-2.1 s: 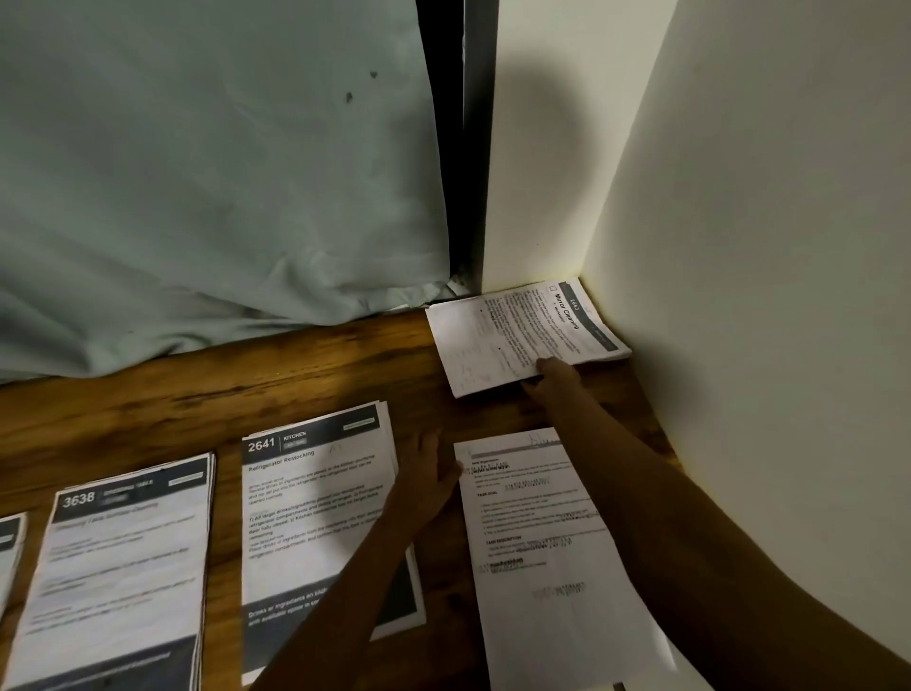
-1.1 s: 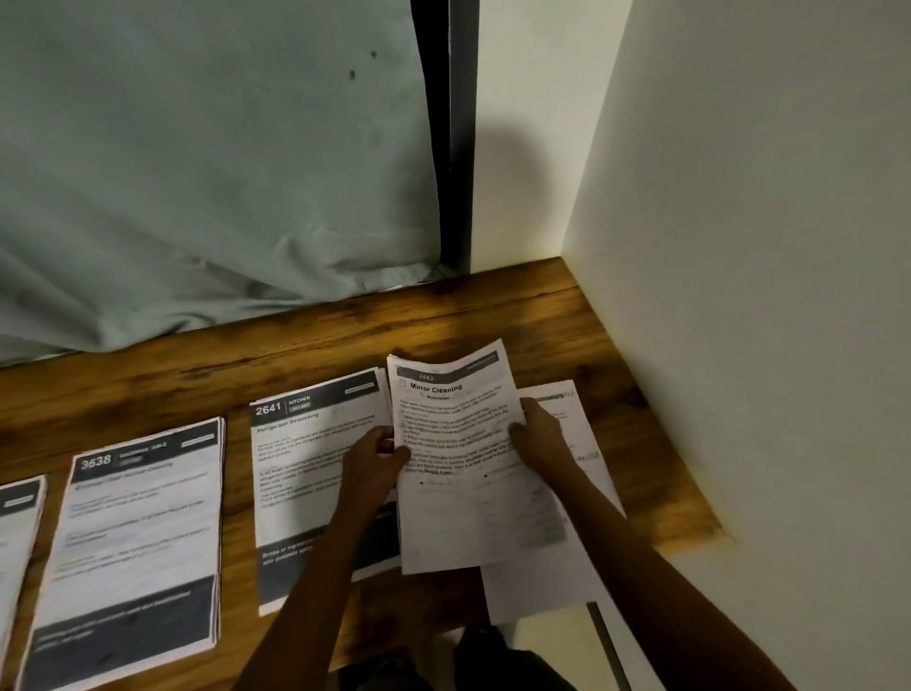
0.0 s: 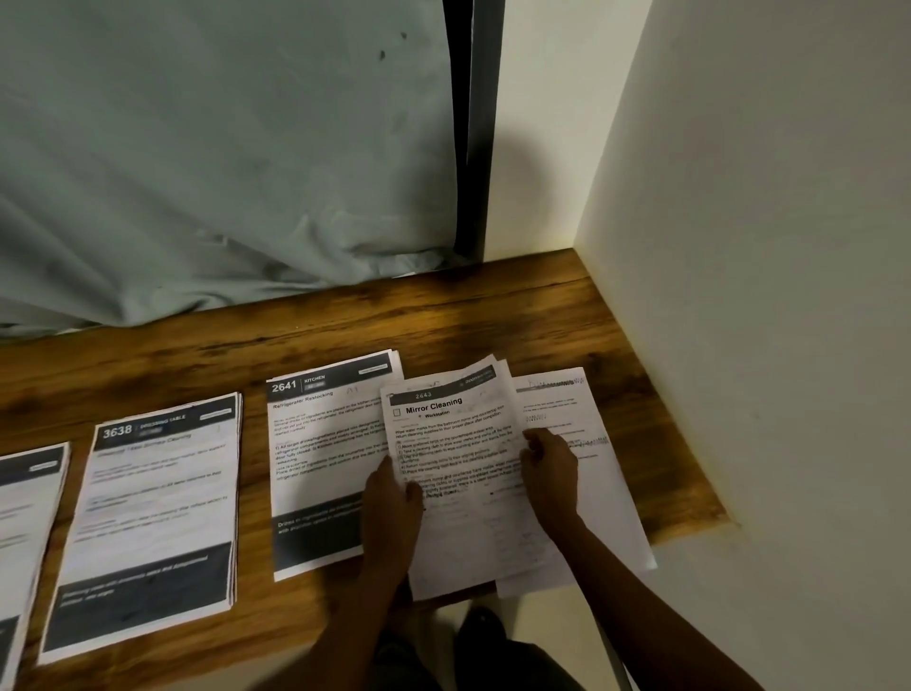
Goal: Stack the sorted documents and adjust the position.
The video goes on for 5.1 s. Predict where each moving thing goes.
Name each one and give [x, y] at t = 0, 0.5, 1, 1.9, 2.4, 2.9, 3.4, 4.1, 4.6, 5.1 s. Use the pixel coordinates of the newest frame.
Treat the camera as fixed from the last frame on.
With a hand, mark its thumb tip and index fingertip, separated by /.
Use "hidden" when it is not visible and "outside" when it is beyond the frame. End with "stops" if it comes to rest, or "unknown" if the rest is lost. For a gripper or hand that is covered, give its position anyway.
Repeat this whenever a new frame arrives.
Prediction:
Mirror Cleaning sheet: [464, 480] [457, 498] [431, 513] [419, 511] [410, 527] hidden hidden hidden hidden hidden
blinkit sheet: hidden [490, 393] [493, 446] [494, 444] [500, 433] [425, 504] [421, 504] [412, 505] hidden hidden
white sheet with printed text: hidden hidden hidden hidden hidden [500, 452] [506, 461] [509, 430] [431, 496] [422, 500]
white sheet with printed text: hidden hidden hidden hidden hidden hidden hidden hidden [506, 425] [506, 462]
left hand: [415, 482]/[403, 457] [442, 485]/[398, 438] [450, 536]/[413, 460] [434, 528]/[397, 457] [354, 481]/[345, 462] [392, 508]/[340, 472] [384, 523]/[343, 475] [372, 527]/[335, 474] [371, 501]/[324, 477] [372, 534]/[327, 485]
right hand: [525, 450]/[526, 433] [515, 454]/[509, 447] [516, 465]/[534, 443] [557, 427]/[556, 429] [578, 405]/[577, 409] [515, 480]/[532, 456] [543, 456]/[546, 453] [597, 426]/[599, 424] [499, 491]/[497, 472] [525, 481]/[538, 469]

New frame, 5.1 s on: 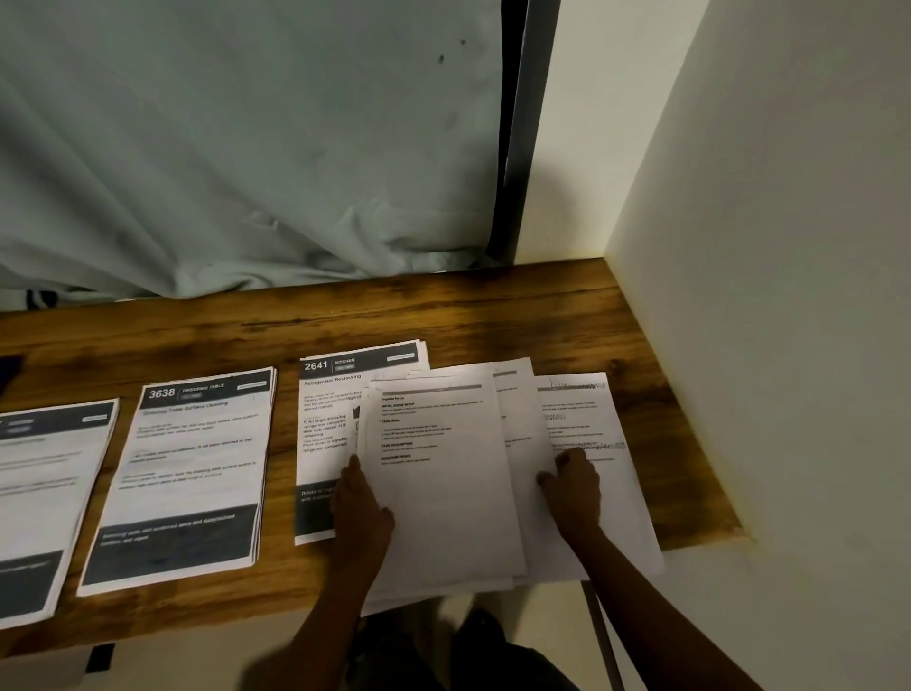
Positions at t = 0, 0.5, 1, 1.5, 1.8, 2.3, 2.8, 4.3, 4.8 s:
white sheet with printed text: [524, 456] [534, 452] [533, 416] [435, 486] [435, 487] [434, 487] [414, 502] hidden hidden
white papers with QR code page: hidden hidden hidden [520, 427] [516, 450] [525, 427] [510, 412] [432, 454] [512, 316]
left hand: [389, 512]/[351, 460] [390, 497]/[364, 460] [383, 481]/[353, 463] [388, 483]/[347, 465] [394, 503]/[347, 467] [390, 515]/[347, 468] [381, 497]/[346, 466] [391, 428]/[357, 430] [424, 305]/[425, 294]
right hand: [541, 476]/[555, 466] [583, 436]/[587, 433] [617, 421]/[620, 419] [501, 481]/[498, 474] [527, 475]/[558, 460] [569, 431]/[571, 430] [586, 413]/[595, 412] [492, 432]/[494, 407] [569, 338]/[572, 318]

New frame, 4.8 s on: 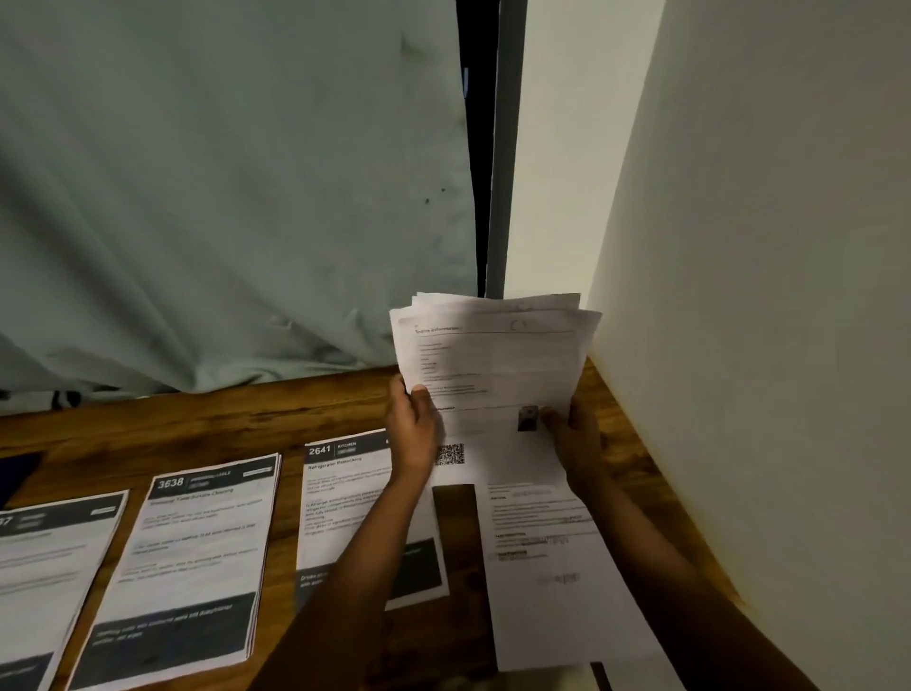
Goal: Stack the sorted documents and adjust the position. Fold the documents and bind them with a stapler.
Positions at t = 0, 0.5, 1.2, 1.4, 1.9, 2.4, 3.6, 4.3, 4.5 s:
white papers with QR code page: [491, 392] [504, 438] [516, 425] [516, 408] [542, 413] [550, 402] [527, 401] stops
left hand: [417, 386]/[417, 377] [452, 404]/[435, 390] [463, 410]/[455, 411] [463, 400]/[462, 404] [450, 400]/[442, 399] [445, 424]/[435, 421] [247, 492]/[240, 486] [52, 590]/[45, 571] [60, 596]/[36, 562]
right hand: [544, 410]/[545, 393] [561, 421]/[560, 407] [572, 424]/[576, 407] [571, 418]/[571, 407] [581, 418]/[588, 421] [571, 417]/[572, 420] [290, 487]/[296, 479] [97, 563]/[104, 555] [74, 562]/[83, 543]

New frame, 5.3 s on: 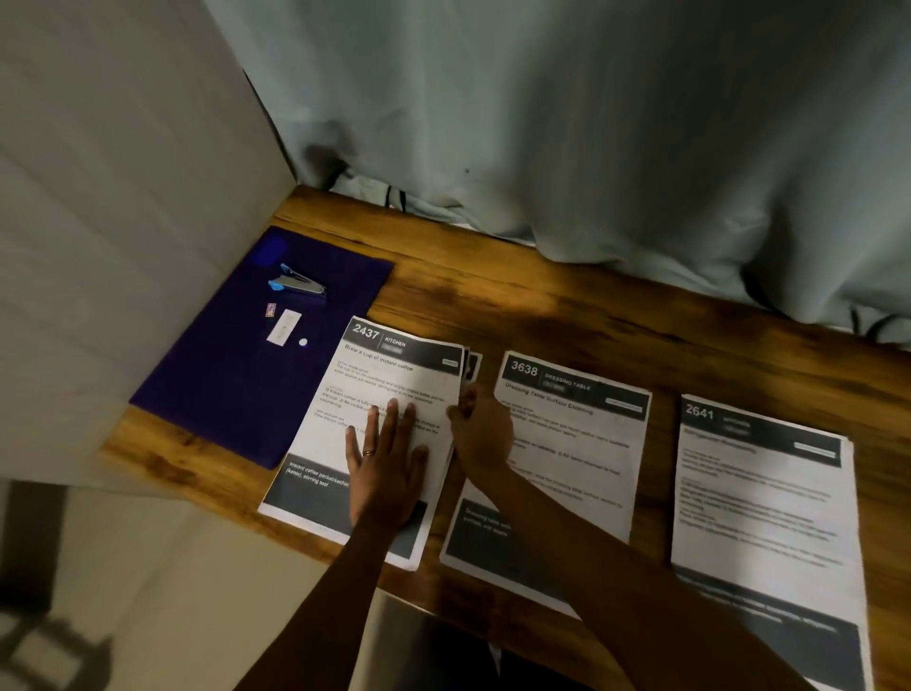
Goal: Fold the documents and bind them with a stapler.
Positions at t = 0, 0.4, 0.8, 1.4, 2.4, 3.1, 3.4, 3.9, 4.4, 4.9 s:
left hand: [422, 445]/[407, 405] [417, 444]/[405, 413] [413, 425]/[400, 390] [444, 386]/[447, 339] [436, 386]/[445, 338] [446, 360]/[457, 332] [444, 347]/[453, 340] [438, 345]/[445, 343] [420, 354]/[432, 351] [411, 351]/[423, 341]
right hand: [454, 404]/[465, 396] [452, 411]/[454, 402] [463, 403]/[470, 390] [479, 387]/[481, 382] [478, 363]/[475, 363] [468, 367]/[472, 364] [471, 367]/[470, 365] [479, 369]/[478, 363] [475, 365]/[479, 363] [471, 358]/[471, 355]

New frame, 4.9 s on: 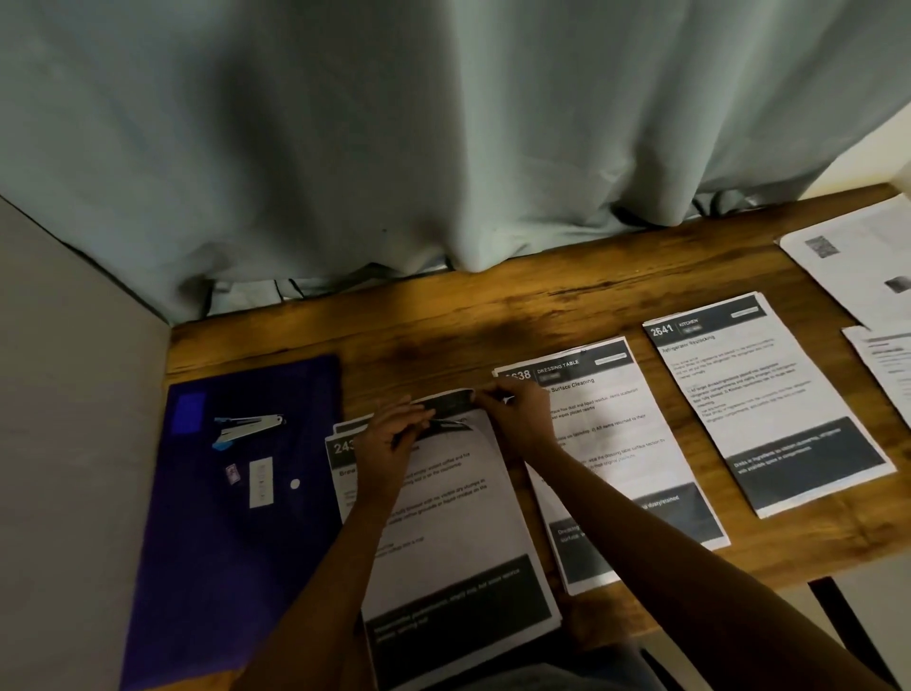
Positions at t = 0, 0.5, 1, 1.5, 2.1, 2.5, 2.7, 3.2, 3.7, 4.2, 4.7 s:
left hand: [417, 424]/[425, 407] [433, 408]/[437, 390] [434, 405]/[436, 387] [433, 407]/[442, 399] [416, 426]/[429, 413] [415, 425]/[424, 410] [425, 416]/[429, 402] [428, 415]/[432, 407] [428, 419]/[435, 406] [433, 411]/[437, 399] [377, 413]/[344, 394]
right hand: [478, 395]/[476, 393] [481, 398]/[469, 405] [479, 400]/[467, 403] [476, 404]/[468, 406] [475, 415]/[481, 408] [477, 413]/[475, 414] [475, 417]/[469, 423] [478, 416]/[469, 425] [473, 410]/[473, 411] [475, 424]/[471, 423] [488, 416]/[486, 420]

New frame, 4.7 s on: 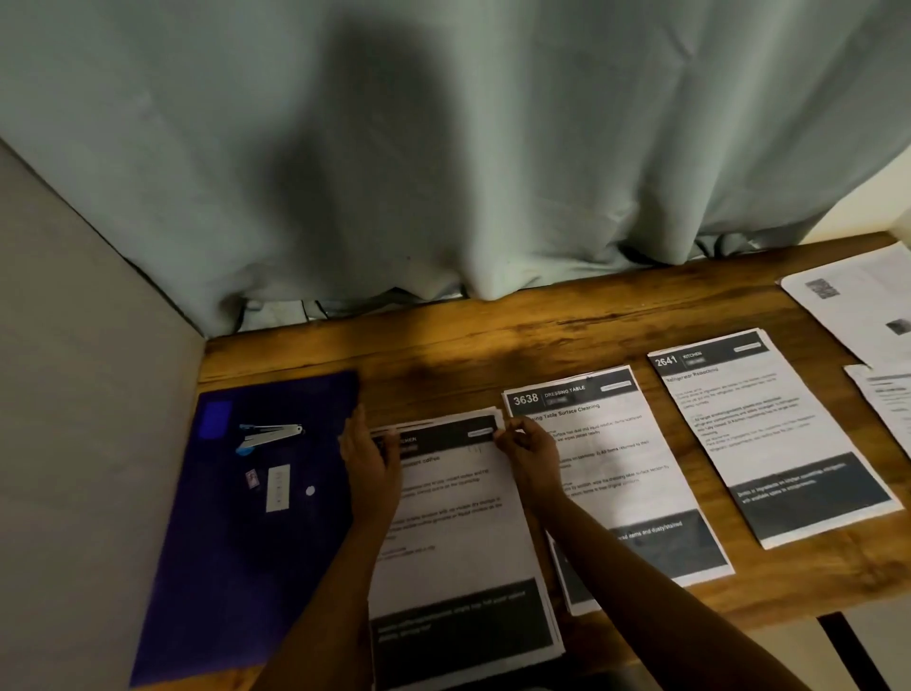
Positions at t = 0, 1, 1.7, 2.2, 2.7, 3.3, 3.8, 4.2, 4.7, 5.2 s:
document stack headed 2437: [455, 544] [430, 419] [429, 412] [446, 506] [441, 552] [440, 555] [441, 552] [431, 552] stops
blue and silver stapler: [269, 436] [269, 436] [269, 436] [269, 436] [269, 436] [269, 436] [269, 436] [269, 436] [269, 432] [354, 400]
left hand: [393, 424]/[363, 407] [336, 367]/[322, 361] [332, 390]/[321, 375] [342, 421]/[355, 417] [341, 461]/[352, 447] [343, 456]/[353, 449] [335, 461]/[336, 453] [323, 469]/[323, 462] [317, 474]/[318, 466] [317, 466]/[318, 460]
right hand: [497, 433]/[495, 437] [526, 337]/[517, 319] [512, 350]/[500, 334] [494, 394]/[488, 404] [482, 447]/[485, 433] [381, 453]/[371, 439] [377, 454]/[372, 449] [321, 424]/[320, 406] [287, 433]/[287, 422] [353, 374]/[344, 381]

